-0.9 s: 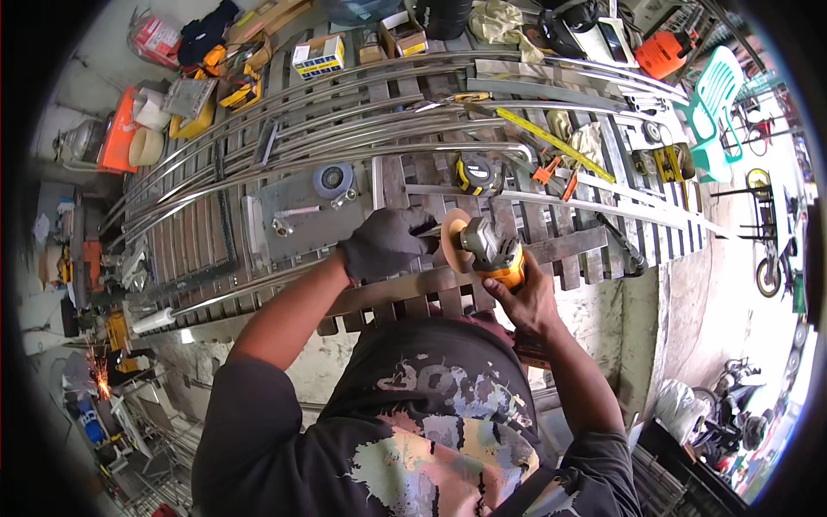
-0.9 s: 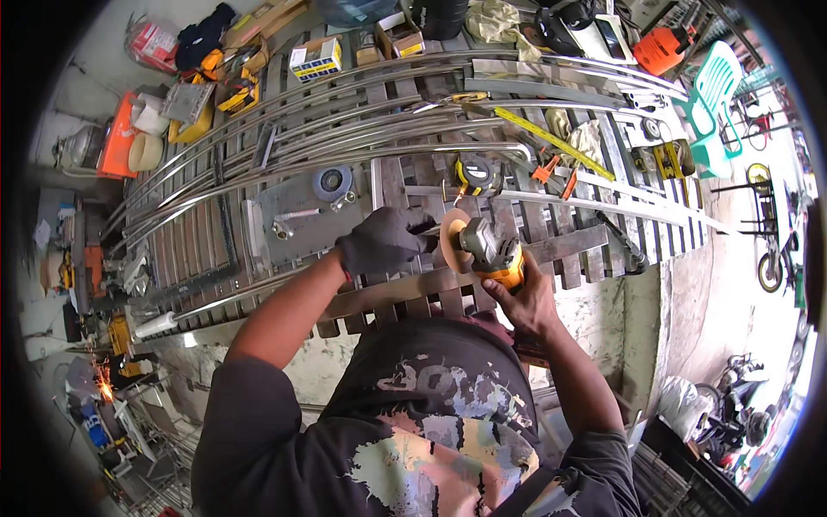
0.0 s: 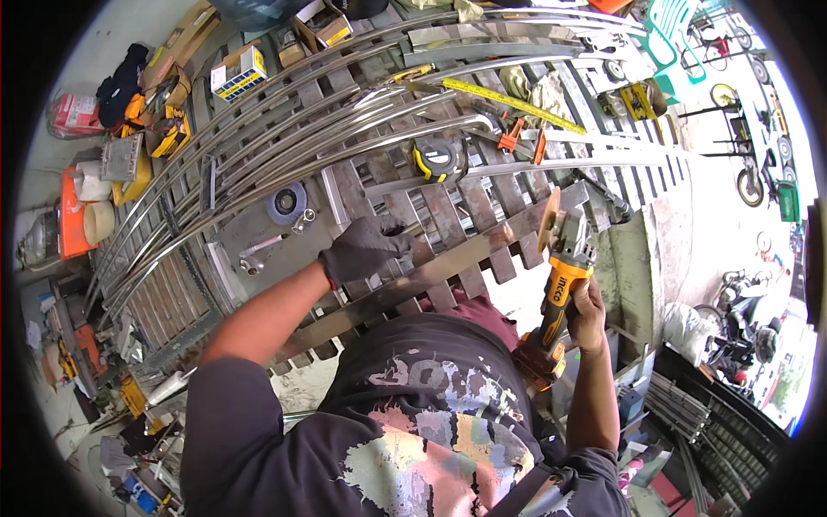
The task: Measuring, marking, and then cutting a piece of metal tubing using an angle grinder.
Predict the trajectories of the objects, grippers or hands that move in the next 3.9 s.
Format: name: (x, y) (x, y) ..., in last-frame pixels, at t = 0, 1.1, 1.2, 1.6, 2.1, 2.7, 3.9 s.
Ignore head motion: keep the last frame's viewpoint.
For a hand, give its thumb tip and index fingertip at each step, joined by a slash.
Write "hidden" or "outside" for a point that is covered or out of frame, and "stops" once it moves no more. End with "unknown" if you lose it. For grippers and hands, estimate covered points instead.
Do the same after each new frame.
yellow angle grinder: (565, 274) (611, 138) (591, 107) (531, 70) (529, 75) (547, 81) hidden
straight steel tube: (265, 296) (294, 307) (296, 305) (297, 299) (297, 299) (297, 299) (281, 293)
left hand: (410, 244)/(413, 238) (410, 251)/(384, 224) (419, 260)/(386, 238) (435, 337)/(401, 331) (444, 344)/(422, 338) (324, 363)/(308, 353) (239, 331)/(231, 323)
right hand: (586, 276)/(558, 269) (614, 179)/(612, 138) (600, 146)/(601, 107) (550, 97)/(540, 64) (555, 104)/(543, 73) (553, 100)/(554, 70) (418, 229)/(416, 223)

